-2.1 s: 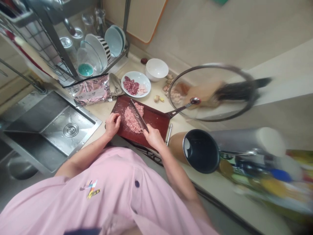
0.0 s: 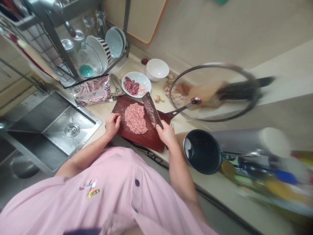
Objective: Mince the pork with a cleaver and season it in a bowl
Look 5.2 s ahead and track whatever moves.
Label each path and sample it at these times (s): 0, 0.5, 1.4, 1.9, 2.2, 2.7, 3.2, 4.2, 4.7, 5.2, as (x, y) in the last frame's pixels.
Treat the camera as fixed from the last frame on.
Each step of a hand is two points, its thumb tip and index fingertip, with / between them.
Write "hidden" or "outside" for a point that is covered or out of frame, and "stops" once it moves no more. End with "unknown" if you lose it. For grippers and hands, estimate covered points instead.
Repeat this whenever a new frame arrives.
steel cleaver: (153, 112) (143, 107) (134, 116) (132, 115) (138, 112) (130, 114) (130, 115) (131, 117) (145, 119) (147, 121)
right hand: (156, 125)/(156, 124) (150, 118)/(150, 118) (143, 129)/(142, 124) (140, 130)/(139, 124) (144, 128)/(144, 123) (138, 130)/(138, 125) (137, 130)/(137, 125) (137, 133)/(134, 126) (146, 136)/(145, 133) (147, 135)/(147, 134)

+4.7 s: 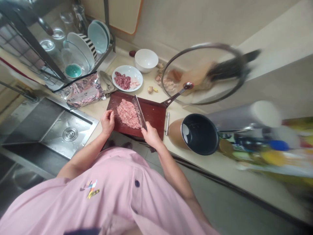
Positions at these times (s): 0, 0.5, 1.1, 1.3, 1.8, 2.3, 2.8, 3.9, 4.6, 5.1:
steel cleaver: (140, 114) (143, 115) (145, 124) (141, 112) (133, 110) (129, 113) (125, 115) (137, 113) (147, 113) (132, 109)
left hand: (112, 113)/(114, 113) (112, 113)/(114, 113) (113, 113)/(114, 114) (113, 113)/(115, 114) (113, 114)/(114, 115) (112, 114)/(114, 115) (112, 114)/(114, 114) (119, 100)/(121, 100) (133, 125)/(135, 119) (113, 113)/(115, 116)
right hand: (144, 129)/(143, 126) (145, 128)/(145, 128) (143, 138)/(146, 141) (137, 127)/(139, 128) (137, 126)/(137, 123) (135, 128)/(134, 125) (133, 129)/(131, 125) (141, 127)/(143, 126) (150, 129)/(152, 132) (139, 126)/(138, 123)

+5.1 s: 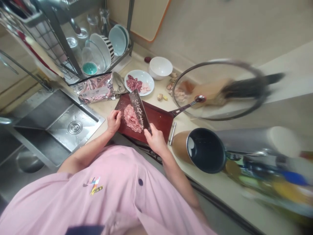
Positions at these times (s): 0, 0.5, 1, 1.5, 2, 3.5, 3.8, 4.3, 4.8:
steel cleaver: (140, 112) (135, 112) (140, 113) (137, 113) (133, 115) (147, 120) (143, 110) (134, 111) (138, 109)
left hand: (120, 113)/(122, 115) (119, 113)/(120, 115) (119, 113)/(120, 115) (119, 113)/(120, 115) (119, 113)/(120, 115) (123, 114)/(124, 114) (118, 114)/(120, 114) (117, 110)/(119, 110) (119, 108)/(120, 107)
right hand: (145, 129)/(144, 126) (140, 129)/(139, 124) (144, 127)/(143, 123) (143, 129)/(142, 124) (140, 130)/(139, 125) (140, 131)/(142, 134) (143, 128)/(144, 128) (138, 126)/(138, 125) (142, 123)/(142, 122)

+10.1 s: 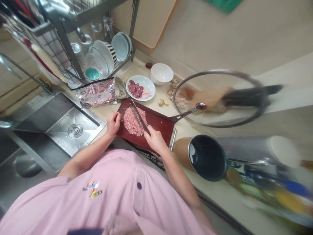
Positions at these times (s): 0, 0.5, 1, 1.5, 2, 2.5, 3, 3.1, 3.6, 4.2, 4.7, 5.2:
steel cleaver: (140, 117) (135, 122) (136, 121) (145, 118) (155, 141) (140, 117) (136, 113) (133, 118) (159, 120) (160, 127) (159, 127) (150, 125)
pile of minced pork: (135, 121) (135, 121) (135, 121) (135, 121) (135, 121) (135, 121) (135, 121) (135, 121) (135, 117) (135, 119) (134, 122) (140, 125)
left hand: (120, 115)/(121, 116) (119, 115)/(121, 116) (119, 115)/(121, 117) (120, 114)/(121, 116) (120, 114)/(121, 116) (120, 114)/(121, 116) (117, 117)/(119, 118) (117, 116)/(119, 117) (138, 105)/(138, 103) (140, 129)/(142, 122) (137, 110)/(133, 114) (145, 133)/(146, 126)
right hand: (144, 132)/(143, 128) (142, 136)/(140, 134) (144, 136)/(142, 133) (149, 132)/(149, 132) (151, 152)/(153, 157) (141, 134)/(142, 134) (141, 131)/(140, 131) (140, 132)/(139, 131) (157, 136)/(156, 137) (157, 143)/(158, 143) (157, 143)/(158, 142) unknown

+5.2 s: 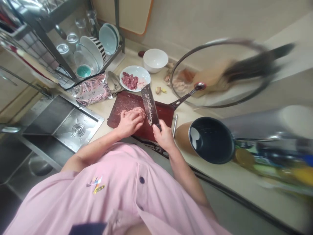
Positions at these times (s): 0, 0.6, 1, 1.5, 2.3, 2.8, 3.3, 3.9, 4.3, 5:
steel cleaver: (146, 115) (135, 115) (129, 114) (130, 113) (143, 108) (138, 110) (131, 113) (127, 117) (134, 111) (147, 110)
left hand: (141, 123)/(142, 117) (112, 109)/(116, 114) stops

